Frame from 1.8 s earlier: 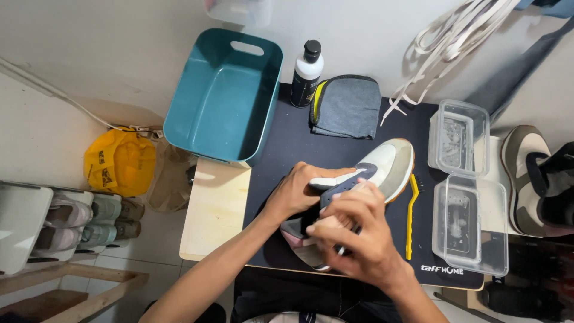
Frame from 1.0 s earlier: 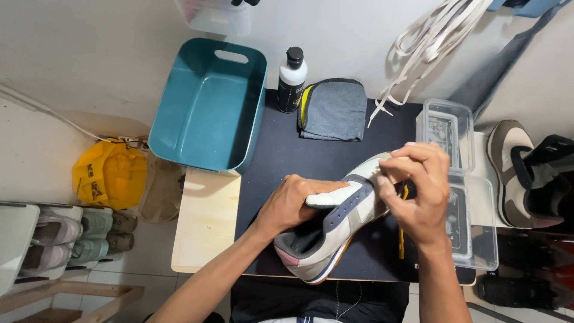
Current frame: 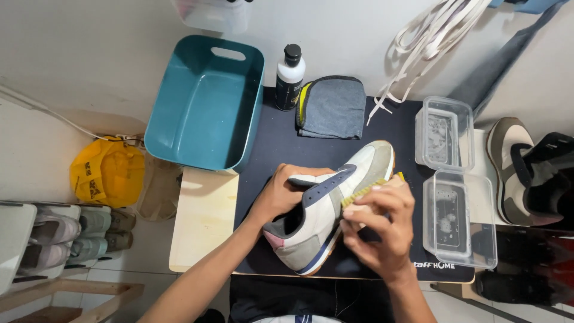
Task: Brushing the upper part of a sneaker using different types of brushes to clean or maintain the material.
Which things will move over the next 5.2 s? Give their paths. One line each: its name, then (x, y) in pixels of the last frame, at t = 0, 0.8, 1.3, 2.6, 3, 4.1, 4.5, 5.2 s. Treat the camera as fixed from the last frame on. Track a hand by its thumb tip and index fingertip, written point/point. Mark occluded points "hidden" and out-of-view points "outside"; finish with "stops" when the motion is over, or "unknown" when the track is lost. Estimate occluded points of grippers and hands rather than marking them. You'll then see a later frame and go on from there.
white and grey sneaker with pink heel tab: (328, 208) (323, 201) (323, 199) (333, 209) (337, 213) stops
wooden block brush with yellow bristles: (366, 197) (359, 189) (357, 181) (449, 164) (487, 166) (450, 134) (451, 131) (467, 133)
left hand: (326, 189)/(337, 176) (321, 182)/(332, 177) (308, 180)/(320, 184) (321, 187)/(338, 176) (325, 197)/(342, 179) stops
right hand: (343, 221)/(348, 214) (339, 214)/(343, 206) (344, 201)/(351, 192) (493, 163)/(481, 137) (540, 154)/(495, 136) (437, 138)/(467, 114) (443, 137)/(471, 112) (464, 134)/(491, 117)

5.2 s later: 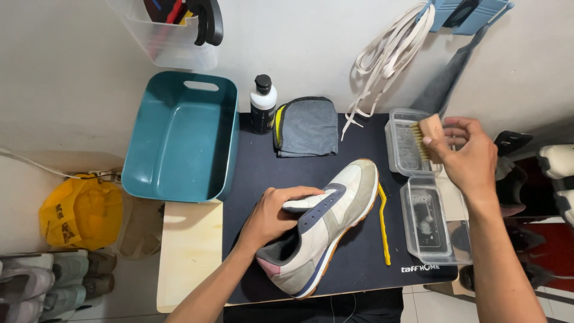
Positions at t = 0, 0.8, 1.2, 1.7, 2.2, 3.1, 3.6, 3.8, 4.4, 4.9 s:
white and grey sneaker with pink heel tab: (319, 229) (315, 225) (310, 222) (311, 218) (306, 217) (305, 214) (306, 216) (305, 216) (315, 229) (321, 228)
wooden block brush with yellow bristles: (429, 139) (376, 166) (332, 220) (356, 180) (337, 202) (329, 215) (342, 201) (326, 213) (343, 197) (349, 198)
left hand: (309, 215)/(323, 195) (309, 208)/(322, 192) (307, 203)/(319, 189) (309, 196)/(312, 192) (297, 200)/(312, 182) (297, 197)/(311, 183) (301, 194)/(292, 208) (301, 201)/(311, 184) (310, 215)/(322, 195) (310, 219)/(324, 200)
right hand: (426, 141)/(447, 123) (395, 171)/(385, 149) (353, 221)/(330, 215) (375, 180)/(363, 166) (326, 218)/(338, 201) (317, 240)/(326, 223) (332, 210)/(342, 195) (314, 235)/(321, 217) (333, 204)/(342, 189) (337, 209)/(342, 191)

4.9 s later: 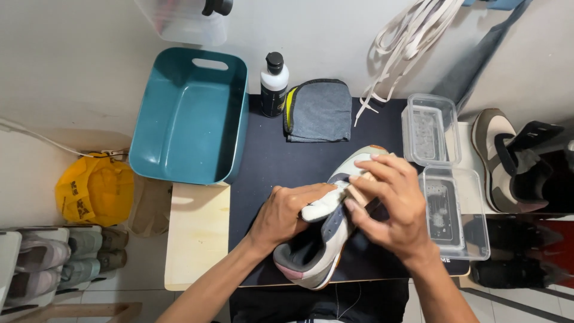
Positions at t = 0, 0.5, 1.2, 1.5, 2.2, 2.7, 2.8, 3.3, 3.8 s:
white and grey sneaker with pink heel tab: (330, 218) (334, 207) (332, 208) (330, 217) (330, 218) (327, 216) (329, 215) (324, 210) (316, 200)
wooden block brush with yellow bristles: (361, 188) (323, 260) (329, 255) (369, 187) (373, 199) (318, 267) (330, 250) (313, 266) (343, 209)
left hand: (319, 208)/(335, 189) (324, 208)/(334, 187) (320, 206)/(333, 185) (322, 206)/(337, 189) (323, 206)/(336, 191) (310, 206)/(330, 189) (317, 205)/(332, 190) (316, 194)/(329, 189) (309, 184)/(325, 171)
right hand: (349, 199)/(355, 180) (315, 281)/(314, 257) (322, 277)/(318, 252) (359, 200)/(366, 180) (357, 210)/(372, 197) (299, 306)/(305, 294) (321, 272)/(326, 266) (298, 308)/(301, 292) (331, 233)/(341, 214)

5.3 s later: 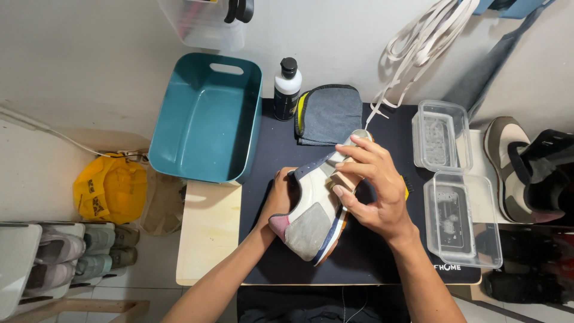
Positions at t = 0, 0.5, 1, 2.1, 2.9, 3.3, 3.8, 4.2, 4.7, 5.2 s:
white and grey sneaker with pink heel tab: (319, 197) (319, 196) (320, 200) (321, 202) (318, 199) (317, 200) (316, 207) (324, 194) (339, 176) (340, 176)
wooden block brush with yellow bristles: (348, 176) (336, 211) (363, 183) (355, 201) (337, 193) (345, 183) (337, 197) (313, 238) (375, 182) (371, 180)
left hand: (293, 180)/(302, 177) (299, 184)/(308, 169) (297, 183)/(304, 175) (299, 185)/(307, 171) (300, 185)/(300, 173) (295, 177)/(306, 170) (315, 193)/(326, 174) (315, 190)/(311, 196) (273, 177)/(305, 153) (328, 229)/(311, 156)
right hand: (336, 185)/(338, 166) (327, 231)/(331, 212) (351, 199)/(363, 184) (340, 219)/(352, 200) (328, 204)/(334, 188) (329, 191)/(339, 177) (325, 207)/(329, 194) (301, 255)/(301, 243) (366, 186)/(379, 179) (360, 184)/(376, 173)

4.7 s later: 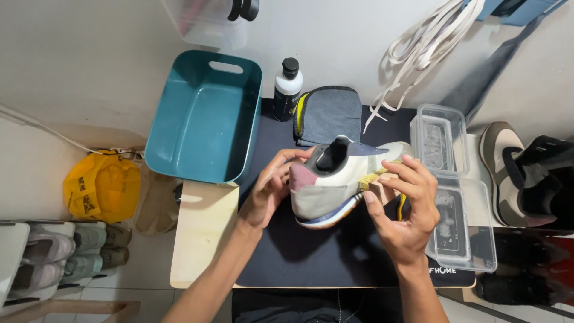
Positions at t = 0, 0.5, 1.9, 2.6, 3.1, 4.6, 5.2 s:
white and grey sneaker with pink heel tab: (343, 179) (343, 179) (349, 181) (353, 167) (355, 170) (350, 186) (352, 171)
wooden block brush with yellow bristles: (378, 186) (376, 184) (374, 172) (367, 186) (379, 179) (369, 172) (367, 190)
left hand: (277, 180)/(307, 155) (330, 232)/(314, 158) (341, 239)/(331, 170) (343, 235)/(325, 186) (344, 233)/(321, 186) (347, 244)/(322, 196) (339, 234)/(319, 194)
right hand: (370, 190)/(383, 183) (364, 188)/(381, 177) (361, 182)/(374, 165) (350, 209)/(356, 198) (365, 185)/(378, 178) (356, 172)/(362, 164) (353, 209)/(364, 199)

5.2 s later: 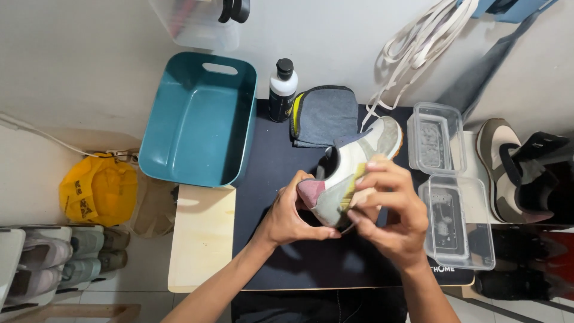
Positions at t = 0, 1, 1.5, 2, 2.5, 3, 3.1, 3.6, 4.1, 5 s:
white and grey sneaker with pink heel tab: (346, 172) (342, 171) (339, 167) (342, 173) (351, 189) (341, 180) (342, 179) (343, 178) (352, 180) (360, 186)
wooden block brush with yellow bristles: (361, 192) (368, 184) (350, 210) (365, 184) (381, 156) (368, 177) (364, 196) (385, 160) (433, 217) (471, 149)
left hand: (335, 236)/(314, 195) (331, 229)/(311, 190) (332, 228)/(310, 190) (337, 236)/(313, 192) (341, 256)/(316, 205) (329, 242)/(306, 199) (329, 241)/(306, 198) (331, 233)/(309, 194) (337, 239)/(314, 193) (343, 248)/(321, 199)
right hand: (347, 211)/(359, 201) (353, 184)/(364, 176) (337, 225)/(346, 216) (347, 194)/(356, 179) (368, 161)/(387, 157) (354, 192)/(379, 197) (349, 216)/(377, 220) (368, 157)/(392, 170) (471, 229)/(478, 209) (487, 123)/(478, 145)

